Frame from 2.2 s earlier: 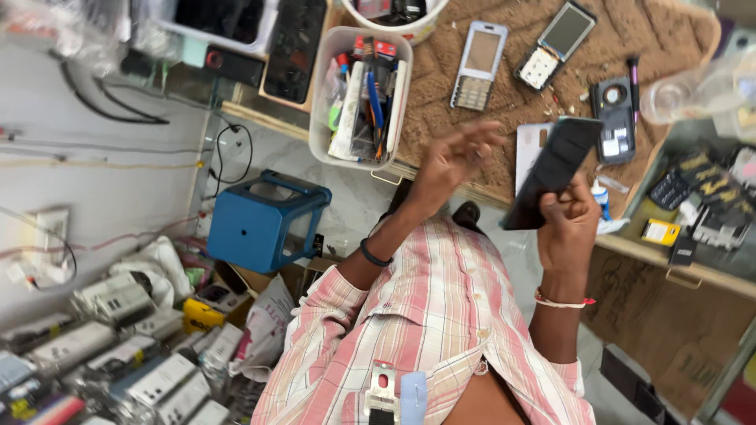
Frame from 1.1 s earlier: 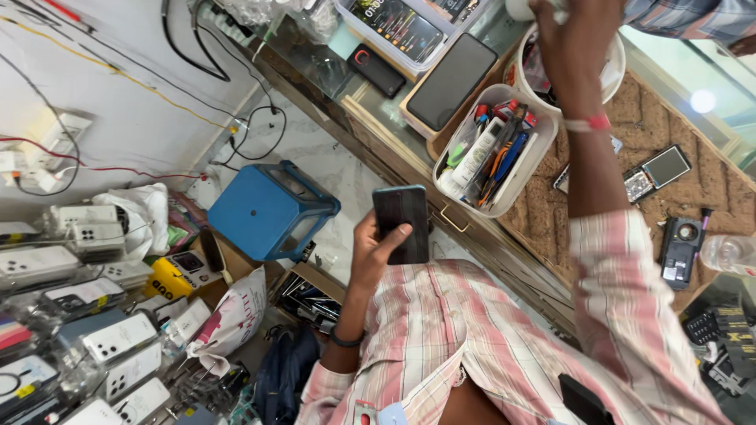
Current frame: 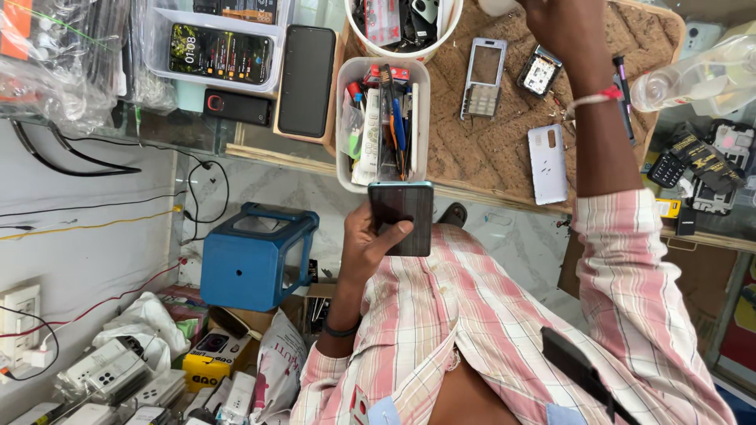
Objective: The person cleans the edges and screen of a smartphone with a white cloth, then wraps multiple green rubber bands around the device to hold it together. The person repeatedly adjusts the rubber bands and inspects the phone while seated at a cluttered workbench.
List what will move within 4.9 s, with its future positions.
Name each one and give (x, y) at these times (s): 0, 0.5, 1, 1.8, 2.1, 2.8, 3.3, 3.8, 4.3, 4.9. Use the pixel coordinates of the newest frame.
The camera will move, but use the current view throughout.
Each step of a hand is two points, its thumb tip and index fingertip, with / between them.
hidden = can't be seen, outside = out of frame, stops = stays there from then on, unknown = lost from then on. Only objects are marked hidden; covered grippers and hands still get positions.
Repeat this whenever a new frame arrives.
black smartphone: (400, 218) (434, 218) (482, 201) (532, 223) (546, 245) (538, 251) (525, 248) (524, 241) (520, 238) (552, 209)
yellow rubber band: hidden hidden (525, 141) (559, 181) (563, 206) (568, 209) (561, 215) (546, 218) (604, 229) (579, 204)
left hand: (409, 224)/(406, 206) (441, 224)/(443, 199) (488, 205)/(487, 179) (542, 226)/(534, 181) (559, 249)/(560, 186) (565, 247)/(556, 207) (547, 247)/(537, 197) (536, 232)/(529, 195) (516, 192)/(551, 182) (580, 211)/(579, 184)

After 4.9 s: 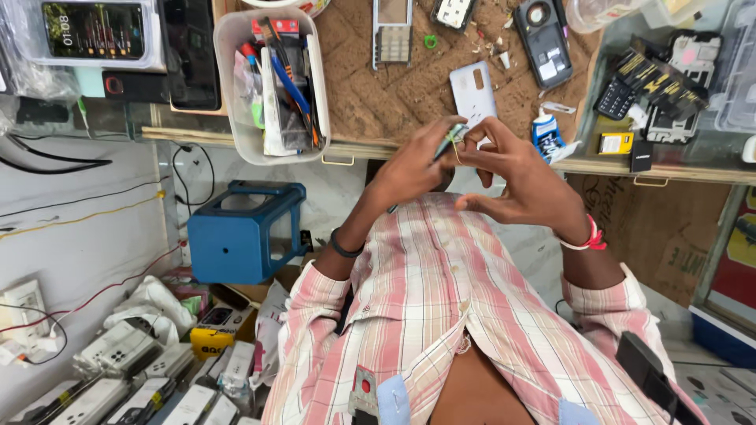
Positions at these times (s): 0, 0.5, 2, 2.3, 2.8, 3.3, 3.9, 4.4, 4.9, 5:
black smartphone: (439, 151) (399, 159) (455, 185) (454, 189) (447, 189) (447, 180) (451, 187) (440, 186) stops
yellow rubber band: (455, 142) (460, 148) (480, 149) (478, 150) (475, 152) (471, 142) (476, 147) (459, 145) (461, 150) (462, 152)
left hand: (465, 150)/(467, 119) (411, 131)/(443, 107) (487, 175)/(492, 138) (486, 180)/(491, 144) (470, 181)/(481, 134) (436, 126)/(477, 127) (441, 136)/(484, 139) (428, 132)/(465, 133) (424, 129)/(463, 137) (432, 129)/(465, 138)
right hand: (460, 207)/(454, 161) (511, 204)/(524, 201) (491, 168)/(483, 153) (504, 176)/(487, 160) (478, 159)/(483, 139) (498, 171)/(506, 140) (504, 168)/(508, 149) (487, 161)/(490, 142) (476, 167)/(489, 160) (477, 164)/(491, 161)

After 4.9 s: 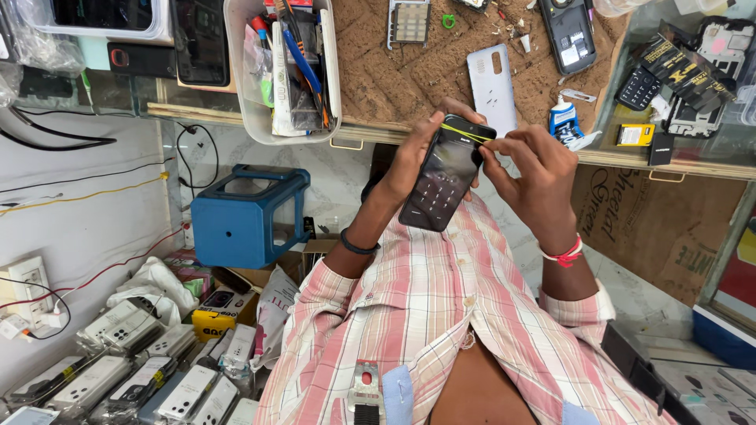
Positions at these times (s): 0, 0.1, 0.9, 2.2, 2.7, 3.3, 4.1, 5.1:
black smartphone: (446, 172) (447, 174) (456, 139) (415, 178) (384, 158) (408, 113) (424, 114) (430, 128)
yellow rubber band: (468, 133) (469, 135) (451, 98) (394, 212) (380, 207) (407, 164) (418, 165) (420, 177)
green rubber band: (448, 21) (448, 21) (448, 21) (448, 21) (448, 21) (445, 48) (468, 69) (472, 69)
left hand: (430, 111)/(470, 119) (438, 111)/(472, 121) (402, 104)/(454, 80) (390, 130)/(411, 109) (352, 121)/(409, 114) (403, 98)/(432, 86) (430, 117)/(453, 81) (438, 138)/(460, 89)
right hand: (483, 151)/(497, 143) (484, 148)/(499, 144) (484, 159)/(472, 156) (447, 192)/(402, 156) (457, 30)/(456, 24) (447, 50)/(446, 47) (479, 60)/(481, 56) (489, 59)/(486, 54)

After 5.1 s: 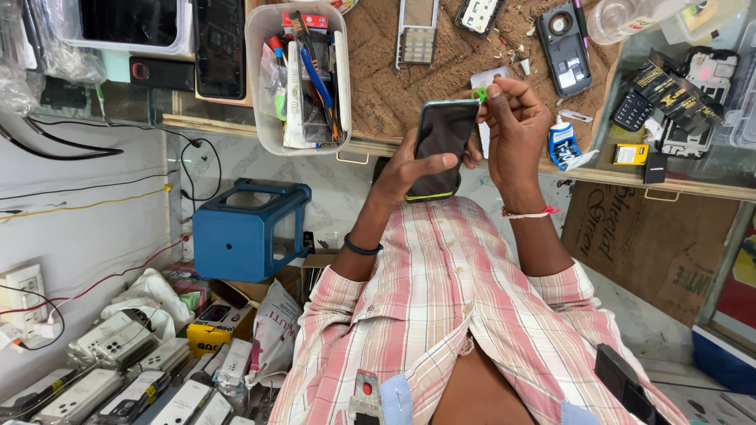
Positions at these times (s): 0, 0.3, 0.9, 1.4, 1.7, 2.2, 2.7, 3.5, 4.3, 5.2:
black smartphone: (441, 150) (433, 146) (433, 171) (426, 160) (395, 158) (468, 137) (419, 165) (501, 162) (485, 161) (470, 187)
yellow rubber band: (430, 196) (429, 197) (404, 211) (396, 201) (381, 210) (388, 213) (396, 216) hidden hidden (435, 226)
green rubber band: (480, 96) (472, 109) (508, 128) (451, 147) (490, 144) (474, 135) (484, 159) (536, 158) (499, 153) (504, 164)
left hand: (449, 160)/(469, 114) (434, 151)/(461, 124) (423, 152)/(444, 147) (434, 134)/(454, 112) (378, 114)/(421, 88) (480, 150)/(477, 118) (420, 136)/(461, 113) (502, 172)/(523, 130) (493, 173)/(510, 133) (490, 188)/(506, 145)
right hand: (496, 87)/(494, 82) (484, 97)/(479, 91) (543, 107)/(532, 134) (489, 163)/(474, 177) (678, 164)/(602, 183) (465, 221)/(471, 149) (539, 222)/(573, 218) (613, 180)/(577, 110) (514, 173)/(521, 161) (515, 160)/(521, 139)

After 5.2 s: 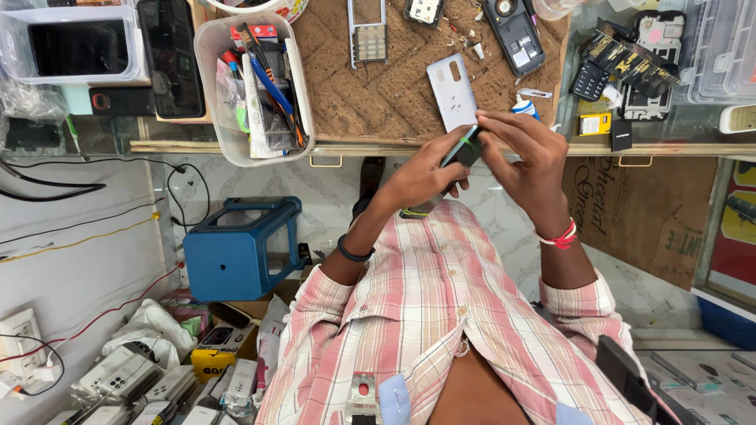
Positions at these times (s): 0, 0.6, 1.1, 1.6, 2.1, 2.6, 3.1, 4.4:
black smartphone: (443, 171) (447, 176) (442, 162) (444, 163) (436, 179) (444, 186) (443, 195) (440, 202)
yellow rubber band: (413, 214) (423, 212) (416, 209) (420, 210) (410, 222) (419, 230) (416, 239) (399, 235)
green rubber band: (470, 143) (467, 134) (464, 127) (466, 124) (456, 142) (460, 153) (461, 160) (473, 177)
left hand: (462, 170)/(474, 125) (460, 129)/(487, 139) (430, 106)/(474, 102) (431, 118)/(473, 104) (430, 129)/(460, 132) (427, 140)/(468, 137) (431, 144)/(468, 149) (448, 163)/(480, 144)
right hand: (478, 137)/(480, 115) (477, 131)/(482, 112) (490, 146)/(490, 119) (491, 142)/(493, 120) (483, 156)/(485, 141) (491, 168)/(499, 145) (490, 169)/(493, 157) (464, 156)/(464, 157)

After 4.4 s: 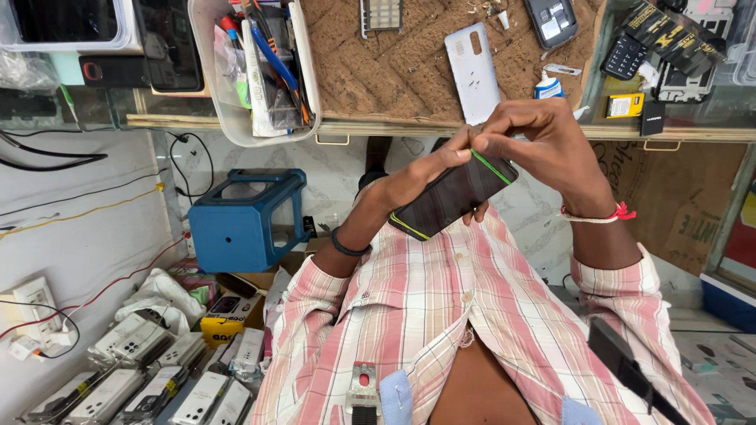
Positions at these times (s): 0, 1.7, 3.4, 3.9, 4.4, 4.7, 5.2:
black smartphone: (454, 192) (361, 79) (347, 107) (329, 94) (410, 118) (425, 124) (453, 133)
yellow rubber band: (409, 227) (346, 34) (341, 60) (314, 47) (431, 83) (450, 93) (484, 110)
green rubber band: (490, 166) (377, 129) (350, 161) (342, 149) (385, 170) (395, 176) (412, 187)
green rubber band: hidden hidden hidden outside (393, 62) (408, 94) (457, 112)
left hand: (464, 152)/(499, 130) (315, 78)/(374, 56) (304, 97)/(354, 71) (283, 81)/(343, 60) (413, 126)/(415, 91) (430, 134)/(432, 90) (444, 145)/(455, 112)
right hand: (482, 144)/(481, 144) outside outside outside (435, 73)/(405, 64) (438, 111)/(416, 105) (493, 68)/(496, 70)

